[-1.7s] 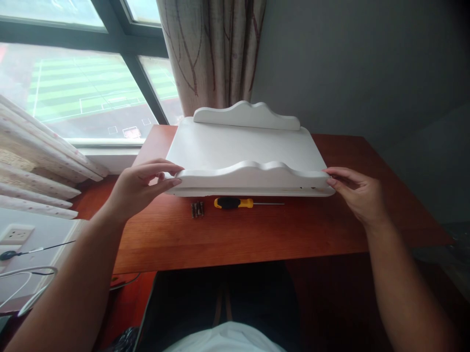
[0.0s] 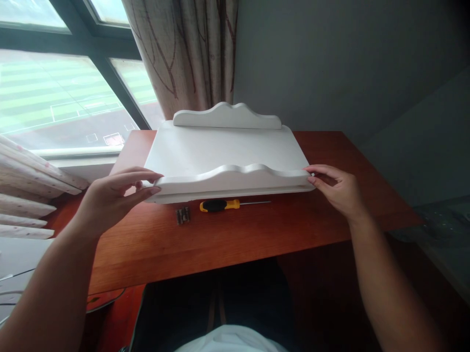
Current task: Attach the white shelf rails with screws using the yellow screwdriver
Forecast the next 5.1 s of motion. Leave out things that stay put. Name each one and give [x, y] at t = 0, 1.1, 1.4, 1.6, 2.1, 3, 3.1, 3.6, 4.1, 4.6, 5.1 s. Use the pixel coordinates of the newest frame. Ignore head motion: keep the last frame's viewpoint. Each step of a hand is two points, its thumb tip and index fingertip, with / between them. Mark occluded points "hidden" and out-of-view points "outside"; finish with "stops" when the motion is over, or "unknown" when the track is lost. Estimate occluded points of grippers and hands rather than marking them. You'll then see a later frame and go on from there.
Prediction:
left hand: [158, 191]/[160, 181] [157, 189]/[160, 180] [157, 189]/[161, 179] [157, 189]/[160, 179] [159, 188]/[161, 178] [160, 191]/[162, 183] [160, 191]/[162, 183] [153, 190]/[156, 181] [137, 202]/[132, 186] [145, 210]/[144, 195] [144, 210]/[143, 193]
right hand: [309, 179]/[306, 170] [309, 178]/[306, 170] [309, 178]/[307, 169] [308, 178]/[306, 170] [307, 180]/[304, 173] [307, 182]/[303, 174] [307, 182]/[303, 174] [306, 181]/[302, 173] [257, 212]/[244, 205] [234, 215]/[225, 202] [238, 214]/[223, 206]

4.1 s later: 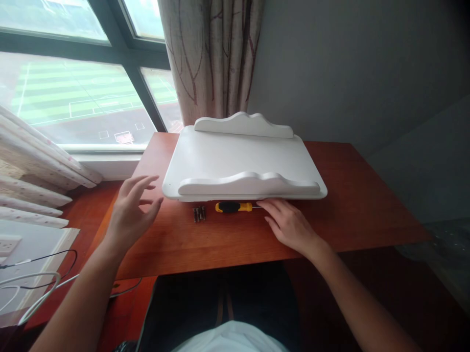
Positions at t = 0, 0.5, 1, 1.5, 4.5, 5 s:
white scalloped shelf rail: [249, 185] [249, 185] [249, 185] [249, 185] hidden [244, 199]
yellow and black screwdriver: [239, 207] [235, 206] [239, 211] [249, 217] [240, 219] [240, 219]
left hand: [163, 197]/[159, 182] [168, 205]/[166, 192] [167, 205]/[165, 190] [168, 204]/[166, 190] [176, 141]/[173, 147] [175, 139]/[175, 149]
right hand: [270, 215]/[258, 207] [247, 216]/[238, 203] [251, 215]/[237, 207] [260, 219]/[245, 210] unknown

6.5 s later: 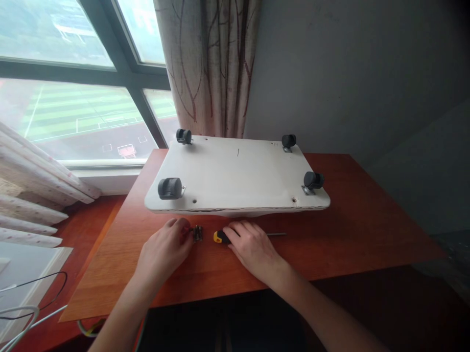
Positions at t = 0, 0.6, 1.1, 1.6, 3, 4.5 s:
yellow and black screwdriver: [229, 237] [230, 238] [298, 210] [310, 205] hidden [341, 156]
metal screw: [192, 234] [191, 233] [206, 233] [234, 246] [296, 199] [298, 201]
left hand: [190, 231]/[188, 232] [189, 232]/[182, 239] [201, 238]/[202, 238] [228, 248]/[231, 251] [293, 203]/[296, 203] [233, 195]/[238, 186]
right hand: [232, 242]/[225, 233] [235, 240]/[224, 234] [299, 216]/[310, 184] [330, 201]/[335, 178] unknown

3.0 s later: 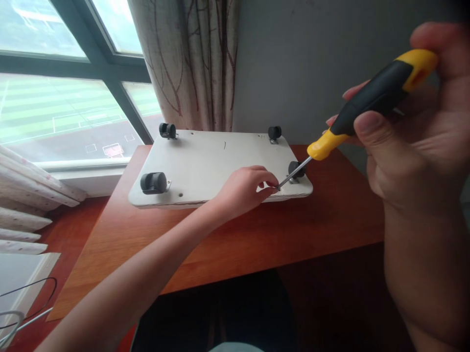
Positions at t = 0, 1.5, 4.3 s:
left hand: [274, 191]/[277, 192] [218, 188]/[223, 179] [256, 209]/[264, 203]

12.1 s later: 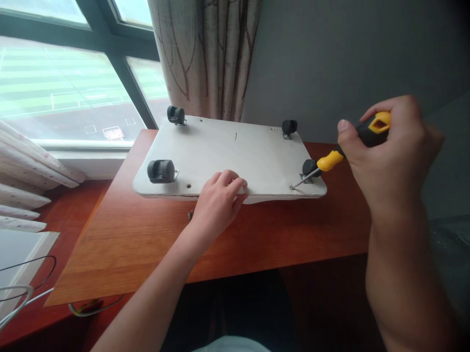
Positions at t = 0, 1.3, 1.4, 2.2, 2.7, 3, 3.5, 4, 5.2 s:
yellow and black screwdriver: [341, 154] [341, 155] [340, 155] [344, 154] [344, 152] [359, 138] [345, 155] [335, 156] [245, 105]
metal screw: hidden hidden hidden [193, 217] [193, 220] [218, 221] [252, 203] [255, 202] [195, 176]
left hand: [243, 193]/[245, 190] [242, 194]/[246, 189] [240, 196]/[247, 190] [190, 217]/[189, 217] [190, 220]/[192, 218] [213, 222]/[217, 221] [245, 209]/[254, 202] [248, 209]/[258, 202] [193, 178]/[197, 168]
right hand: [337, 130]/[361, 121] [337, 143]/[367, 114] [338, 143]/[366, 115] [340, 144]/[369, 115] [339, 141]/[367, 115] [358, 125]/[386, 97] [382, 127]/[381, 122] [370, 137]/[369, 124] [241, 67]/[261, 33]

